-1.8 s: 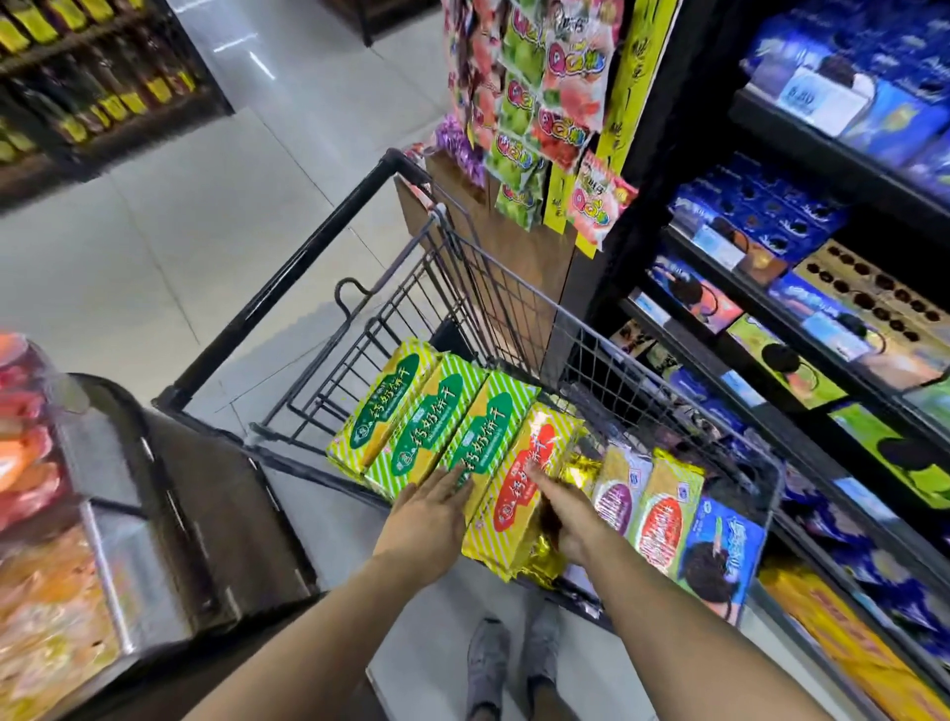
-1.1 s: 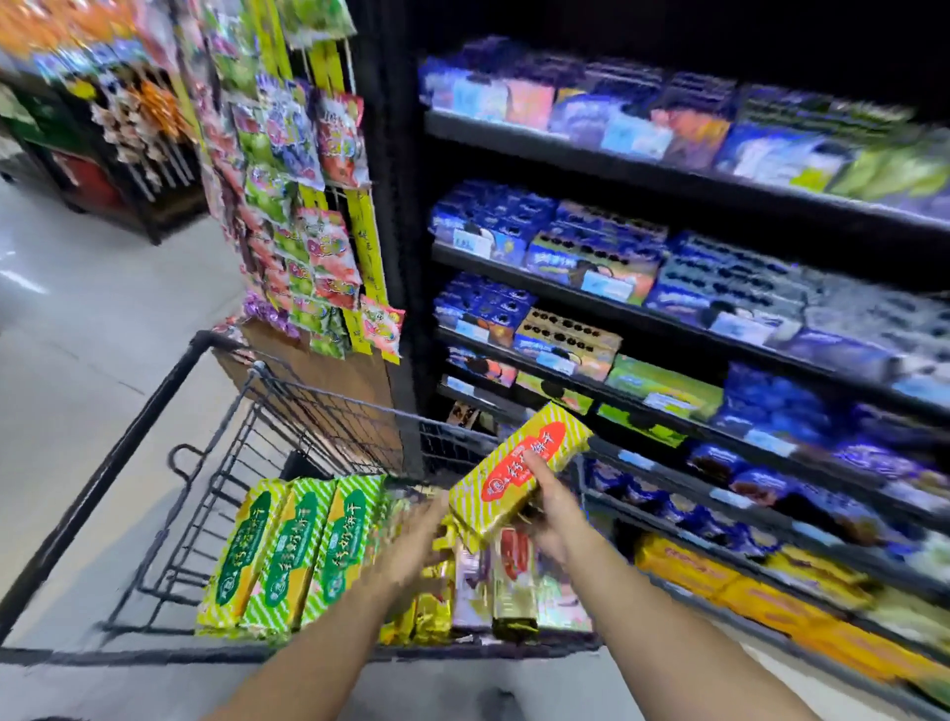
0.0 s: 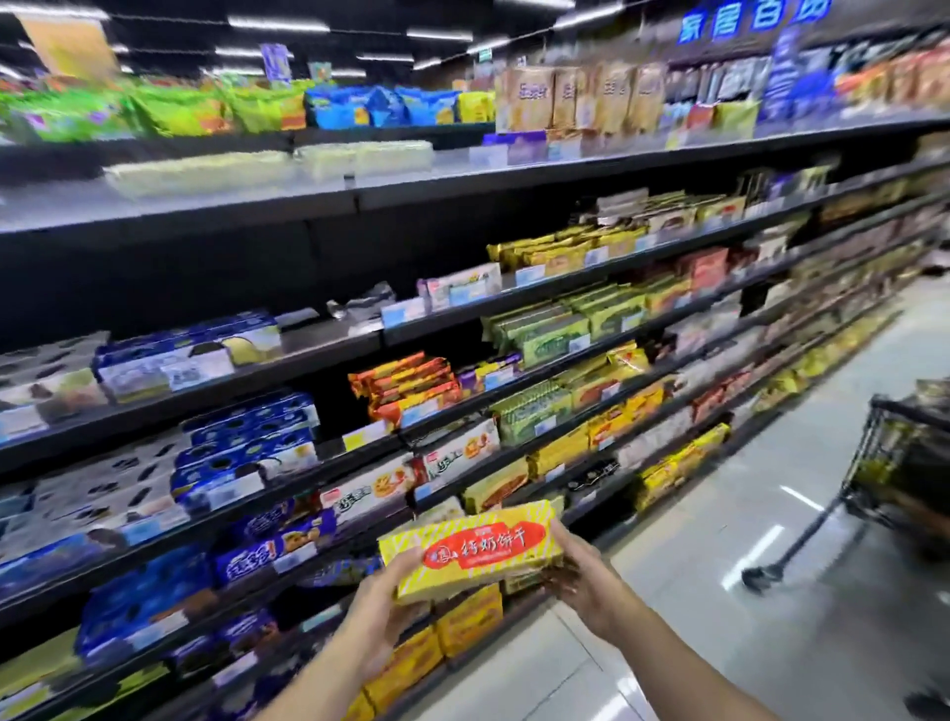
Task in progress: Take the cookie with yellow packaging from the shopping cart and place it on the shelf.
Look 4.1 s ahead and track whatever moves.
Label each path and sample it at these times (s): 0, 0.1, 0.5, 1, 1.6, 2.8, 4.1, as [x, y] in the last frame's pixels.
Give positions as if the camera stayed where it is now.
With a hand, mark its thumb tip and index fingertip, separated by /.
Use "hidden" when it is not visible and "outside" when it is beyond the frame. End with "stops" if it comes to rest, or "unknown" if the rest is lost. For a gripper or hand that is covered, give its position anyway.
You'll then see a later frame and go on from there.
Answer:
yellow cookie packs with red oval label: [473, 549] [499, 530] [575, 455] [635, 398] [657, 375] [642, 377] [591, 369]
left hand: [422, 557]/[429, 565] [455, 530]/[454, 536] [521, 426]/[510, 444] [600, 378]/[599, 401] [630, 380]/[628, 386] [630, 400]/[622, 387] [582, 392]/[558, 386]
right hand: [545, 530]/[536, 540] [574, 516]/[562, 528] [632, 450]/[631, 462] [687, 386]/[683, 402] [696, 361]/[697, 368] [672, 382]/[667, 366] [626, 371]/[626, 365]

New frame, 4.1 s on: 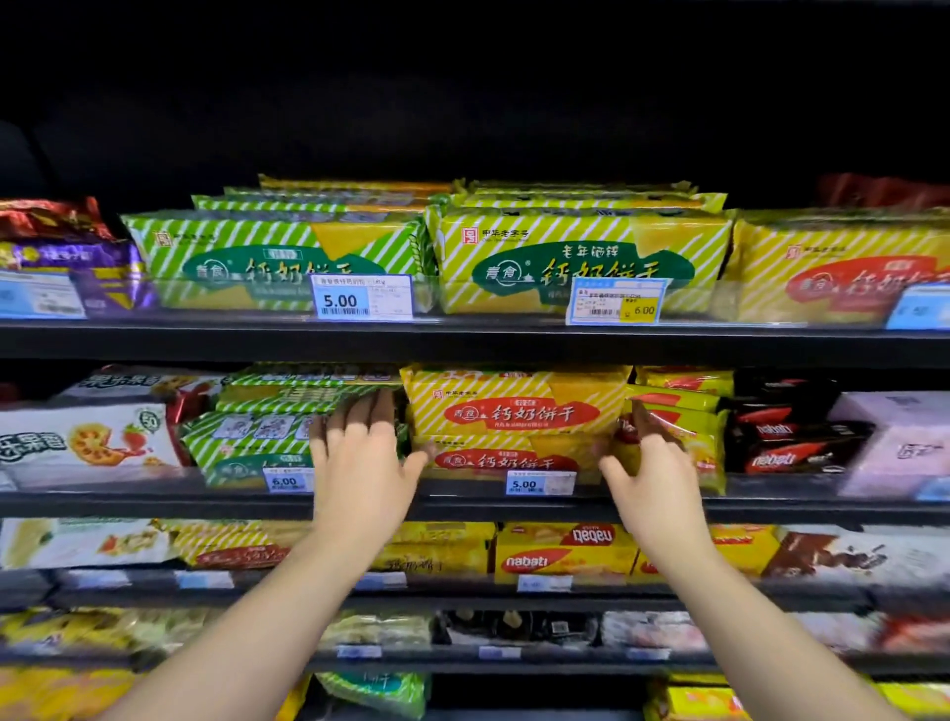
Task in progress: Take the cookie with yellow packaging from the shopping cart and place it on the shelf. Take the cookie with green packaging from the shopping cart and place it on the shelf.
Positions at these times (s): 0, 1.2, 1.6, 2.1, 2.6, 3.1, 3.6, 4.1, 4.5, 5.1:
right hand: [608, 455]/[630, 440] outside unknown

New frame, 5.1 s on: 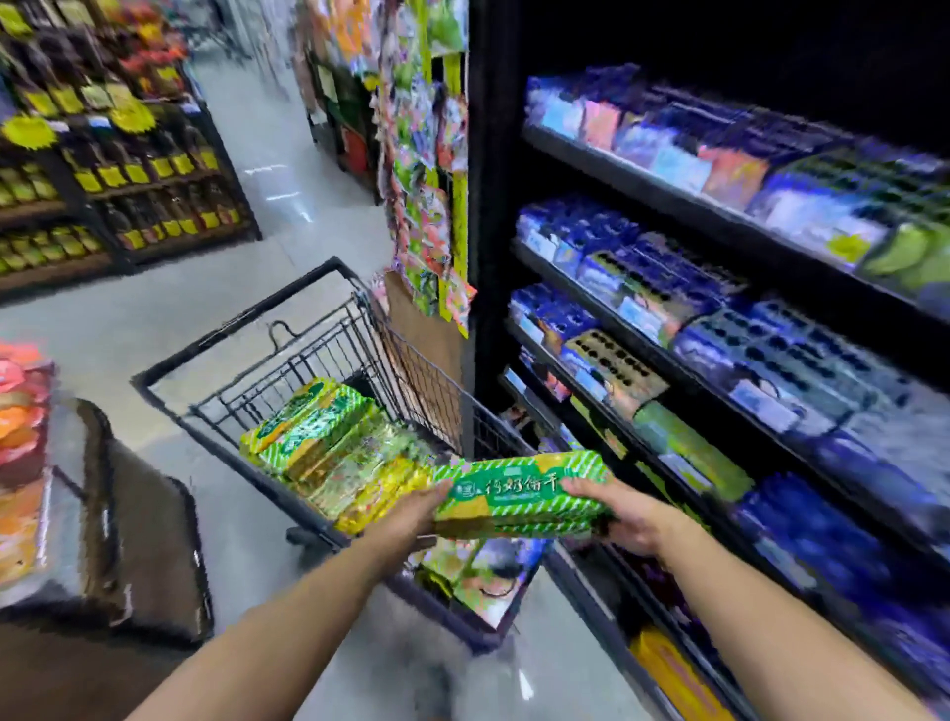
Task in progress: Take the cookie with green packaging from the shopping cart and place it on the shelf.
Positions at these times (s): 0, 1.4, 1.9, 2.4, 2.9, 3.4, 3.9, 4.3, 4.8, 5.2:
green striped cookie packs: [518, 495] outside outside outside outside outside outside outside outside outside
left hand: [451, 486]/[454, 502] outside unknown

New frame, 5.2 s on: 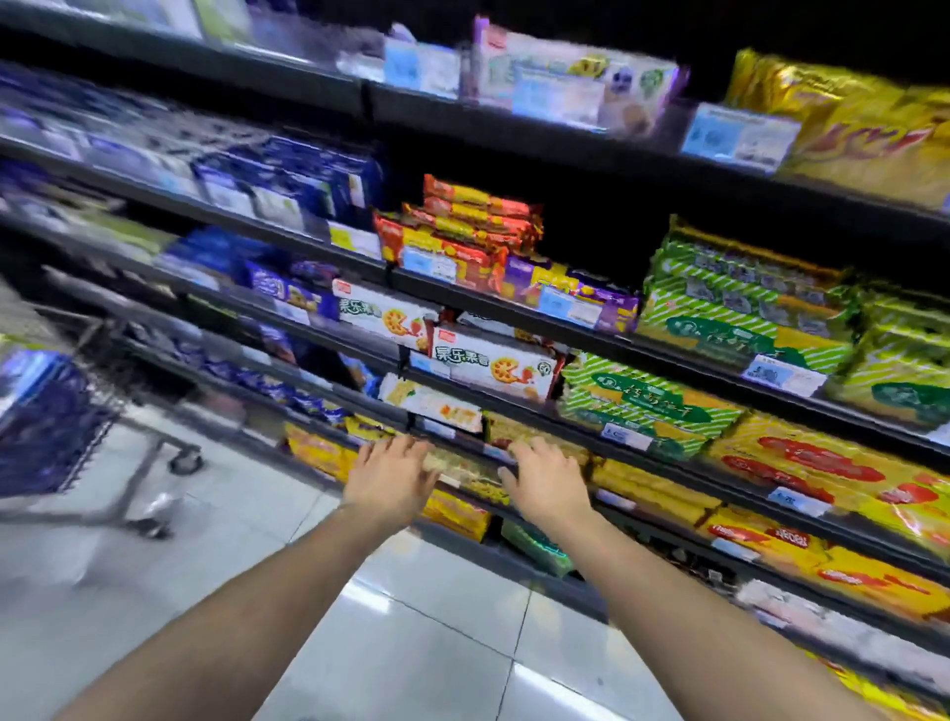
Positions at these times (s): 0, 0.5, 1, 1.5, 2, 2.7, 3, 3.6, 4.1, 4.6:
green striped cookie packs: hidden outside outside outside outside outside outside outside outside [11, 240]
left hand: [438, 468]/[427, 442] [93, 446]/[90, 426] outside outside outside outside outside outside outside outside
right hand: [503, 466]/[514, 452] [148, 415]/[171, 391] outside outside outside outside outside outside outside [31, 231]/[71, 221]

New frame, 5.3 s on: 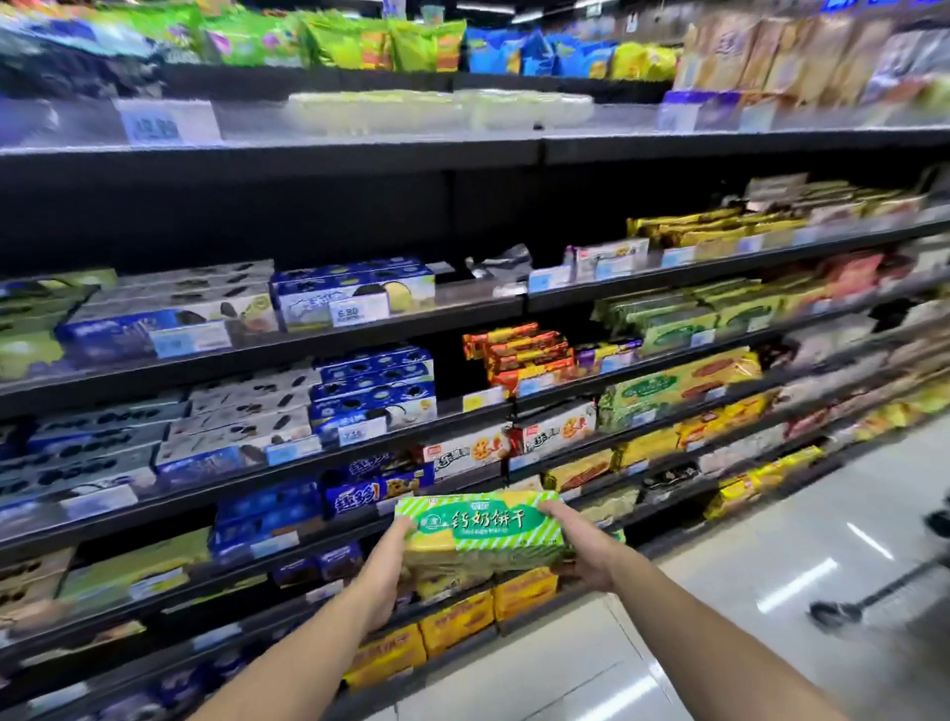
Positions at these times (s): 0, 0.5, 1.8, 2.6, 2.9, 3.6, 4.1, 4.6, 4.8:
green striped cookie packs: [481, 528] [662, 455] [700, 327] [643, 306] [633, 304] [627, 317] [627, 317] [627, 317] hidden
left hand: [415, 523]/[434, 541] [637, 437]/[620, 452] [711, 334]/[692, 316] [664, 321]/[656, 328] [661, 319]/[639, 310] [666, 326]/[641, 329] [664, 380]/[641, 375] [506, 543]/[472, 551] [425, 627]/[394, 647]
right hand: [533, 503]/[533, 518] [746, 439]/[723, 450] [781, 315]/[761, 305] [718, 305]/[733, 303] [711, 300]/[707, 283] [725, 310]/[723, 310] [696, 354]/[687, 353] [538, 477]/[520, 455] [458, 557]/[439, 532]

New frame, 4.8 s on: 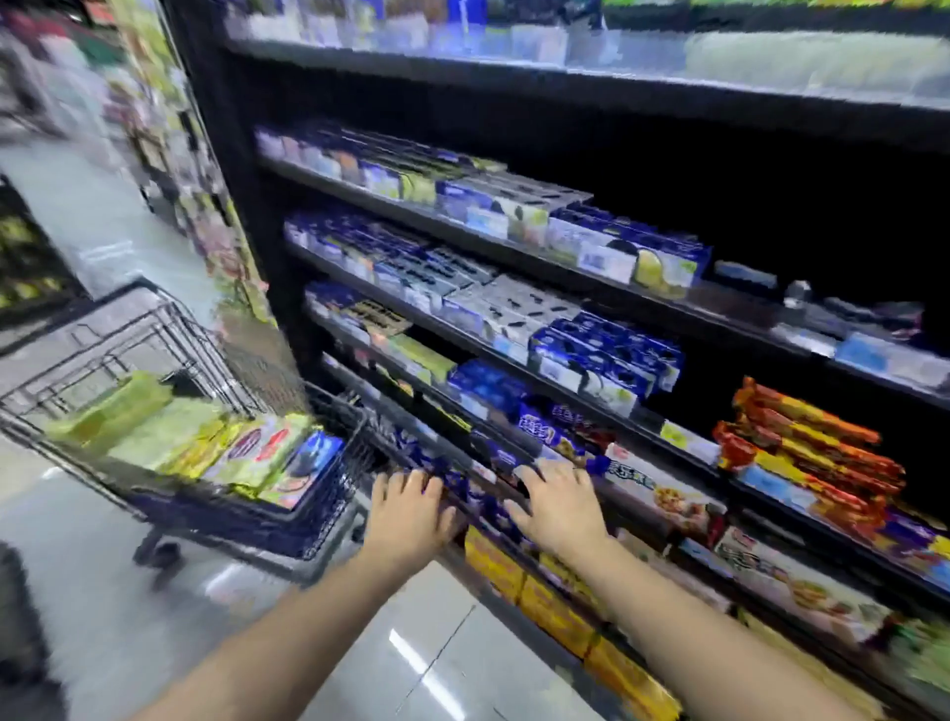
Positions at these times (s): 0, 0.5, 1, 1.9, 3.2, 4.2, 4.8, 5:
yellow-green cookie packs with green oval label: [107, 412] [107, 412] [107, 412] [110, 390] [159, 374] [392, 381] [558, 570] [643, 671]
left hand: [449, 516]/[431, 506] [292, 420]/[271, 418] [186, 391]/[162, 391] [93, 424]/[82, 412] [113, 388]/[110, 393] [363, 353]/[373, 380] [543, 494]/[538, 523] [630, 569]/[617, 584]
right hand: [509, 507]/[524, 484] [339, 411]/[348, 393] [238, 366]/[240, 354] [121, 378]/[153, 366] [167, 357]/[186, 360] [417, 370]/[418, 401] [579, 601]/[585, 629] outside

